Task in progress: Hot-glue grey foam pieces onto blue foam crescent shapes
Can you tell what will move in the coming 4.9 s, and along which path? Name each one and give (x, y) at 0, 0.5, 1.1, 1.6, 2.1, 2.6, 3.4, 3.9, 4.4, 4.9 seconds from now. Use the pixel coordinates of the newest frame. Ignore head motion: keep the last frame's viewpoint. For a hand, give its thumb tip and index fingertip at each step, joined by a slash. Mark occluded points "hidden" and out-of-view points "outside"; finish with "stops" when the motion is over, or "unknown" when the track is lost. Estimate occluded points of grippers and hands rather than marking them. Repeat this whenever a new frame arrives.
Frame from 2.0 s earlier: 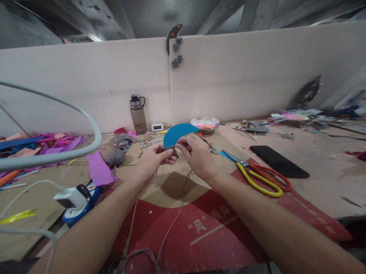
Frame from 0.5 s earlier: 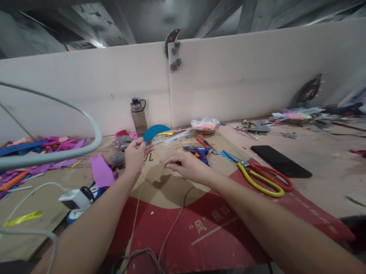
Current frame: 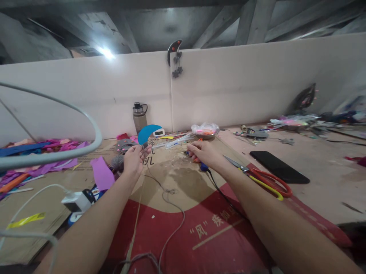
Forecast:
blue and grey foam crescent: (146, 132) (149, 130) (134, 119) (153, 130) (156, 131) (162, 134) stops
blue hot glue gun: (198, 159) (198, 159) (198, 159) (197, 157) (199, 145) (183, 143) (179, 147) stops
grey yarn strand: (177, 207) (177, 207) (183, 216) (176, 200) stops
left hand: (143, 145)/(141, 147) (144, 143)/(142, 144) (133, 136)/(132, 136) (147, 143)/(145, 144) (150, 145)/(149, 145) (155, 146)/(154, 148) stops
right hand: (188, 145)/(187, 154) (193, 152)/(197, 154) (159, 201)/(160, 182) (195, 157)/(202, 160) (198, 152)/(197, 151) (182, 155)/(179, 152) (178, 157)/(177, 153) (179, 156)/(177, 150) (178, 157)/(175, 150) (179, 156)/(178, 151)

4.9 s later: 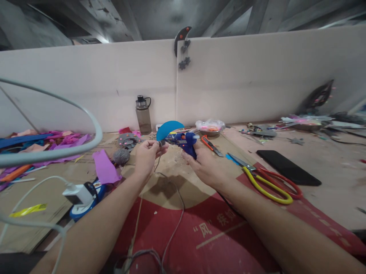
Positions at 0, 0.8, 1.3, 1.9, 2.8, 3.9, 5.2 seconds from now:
blue and grey foam crescent: (166, 128) (167, 128) (165, 128) (167, 128) (167, 128) (165, 127) (184, 133)
blue hot glue gun: (186, 141) (186, 141) (189, 139) (186, 141) (186, 140) (200, 150) hidden
grey yarn strand: (181, 197) (181, 197) (181, 197) (181, 197) (180, 197) (176, 192) (183, 194)
left hand: (160, 141)/(159, 143) (161, 141)/(158, 143) (160, 140)/(158, 143) (161, 141)/(159, 143) (161, 140)/(159, 142) (159, 142)/(157, 146) (170, 145)/(173, 148)
right hand: (184, 151)/(183, 147) (184, 151)/(182, 145) (186, 150)/(185, 146) (183, 152)/(182, 145) (184, 151)/(181, 144) (196, 150)/(202, 154) (186, 147)/(187, 154)

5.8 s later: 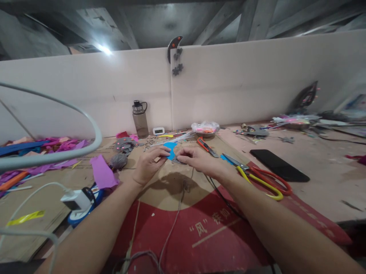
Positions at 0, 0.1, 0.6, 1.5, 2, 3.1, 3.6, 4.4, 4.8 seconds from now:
blue and grey foam crescent: (170, 149) (169, 148) (173, 147) (173, 149) (176, 157) (174, 165) (165, 161) (168, 147) (173, 146)
grey yarn strand: (183, 192) (183, 192) (186, 191) (189, 188) (188, 188) (186, 192) (188, 190) stops
left hand: (167, 157)/(171, 156) (166, 156)/(171, 157) (169, 161)/(175, 161) (171, 161)/(174, 162) (174, 163)/(175, 164) (175, 153)/(172, 152) (168, 150)/(164, 149) (168, 156)/(172, 158) (172, 160)/(178, 160)
right hand: (178, 157)/(181, 160) (179, 157)/(178, 156) (180, 151)/(184, 158) (179, 150)/(187, 157) (178, 153)/(185, 160) (178, 152)/(179, 153) (175, 153)/(174, 155) (178, 152)/(182, 160) (178, 152)/(182, 158)

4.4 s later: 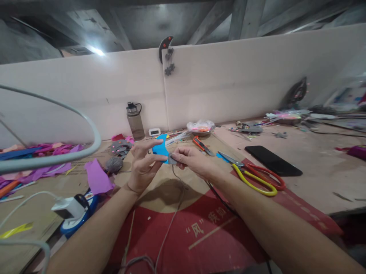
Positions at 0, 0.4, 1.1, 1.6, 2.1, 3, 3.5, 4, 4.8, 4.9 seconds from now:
blue and grey foam crescent: (161, 149) (166, 148) (166, 155) (169, 166) (173, 169) (171, 165) (166, 164) (157, 160) (146, 154) (147, 154)
blue hot glue gun: (196, 153) (196, 153) (196, 153) (196, 153) (196, 153) (196, 153) (196, 153) (196, 153) (190, 156) (189, 155)
grey yarn strand: (183, 188) (182, 190) (182, 191) (182, 195) (179, 200) (180, 200) (182, 196) (183, 191) (171, 191) (171, 191)
left hand: (162, 159)/(166, 160) (166, 162)/(171, 162) (163, 152)/(163, 150) (168, 155)/(167, 155) (170, 158)/(168, 157) (171, 158)/(170, 161) (168, 155)/(167, 156) (160, 150)/(159, 151) (149, 144)/(148, 145) (150, 145)/(149, 146)
right hand: (171, 154)/(176, 161) (171, 154)/(176, 160) (171, 156)/(175, 163) (170, 160)/(169, 157) (171, 158)/(173, 161) (173, 153)/(174, 158) (169, 156)/(171, 155) (169, 159)/(169, 164) (189, 159)/(196, 162) (189, 161)/(195, 162)

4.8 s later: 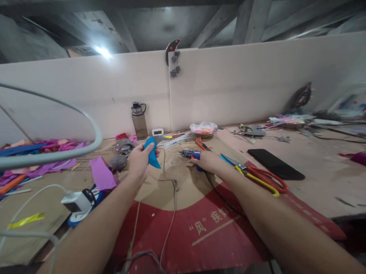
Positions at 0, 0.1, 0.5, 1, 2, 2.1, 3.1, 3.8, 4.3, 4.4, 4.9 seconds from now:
blue hot glue gun: (194, 156) (193, 155) (196, 135) (181, 143) (179, 145) (180, 144) (178, 145) (181, 144) (184, 142) (184, 142) (179, 145)
left hand: (155, 143)/(153, 144) (156, 144)/(154, 145) (156, 147)/(153, 147) (156, 147)/(153, 147) (158, 149)/(157, 147) stops
right hand: (192, 159)/(199, 162) (193, 161)/(198, 162) (193, 145)/(192, 139) (180, 152)/(177, 143) (180, 153)/(177, 144) (180, 153)/(178, 143) (180, 155)/(177, 144) (181, 152)/(179, 144) (182, 151)/(181, 141) (182, 151)/(181, 141) (180, 154)/(178, 145)

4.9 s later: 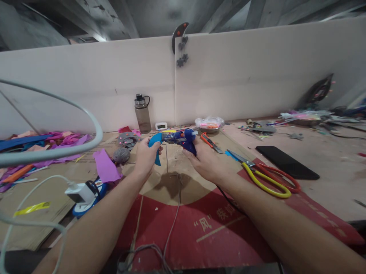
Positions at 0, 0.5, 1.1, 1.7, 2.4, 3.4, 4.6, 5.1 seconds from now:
blue and grey foam crescent: (156, 145) (153, 144) (158, 147) (163, 149) (163, 150) (172, 152) (174, 154) (175, 154)
blue hot glue gun: (185, 139) (187, 138) (194, 151) (203, 149) (203, 149) hidden hidden hidden
grey yarn strand: (180, 185) (181, 184) (179, 184) (180, 191) (187, 186) (194, 188) (198, 181) (198, 183)
left hand: (161, 143)/(160, 141) (158, 141)/(154, 140) (164, 142)/(160, 140) (170, 144)/(167, 143) (171, 143)/(167, 142) (178, 153)/(178, 152) (180, 159)/(180, 161) (180, 160)/(179, 163)
right hand: (185, 148)/(183, 139) (186, 148)/(184, 139) (195, 148)/(201, 151) (172, 154)/(177, 145) (178, 149)/(178, 147) (183, 145)/(183, 147) (185, 148)/(185, 148) (189, 145)/(187, 148)

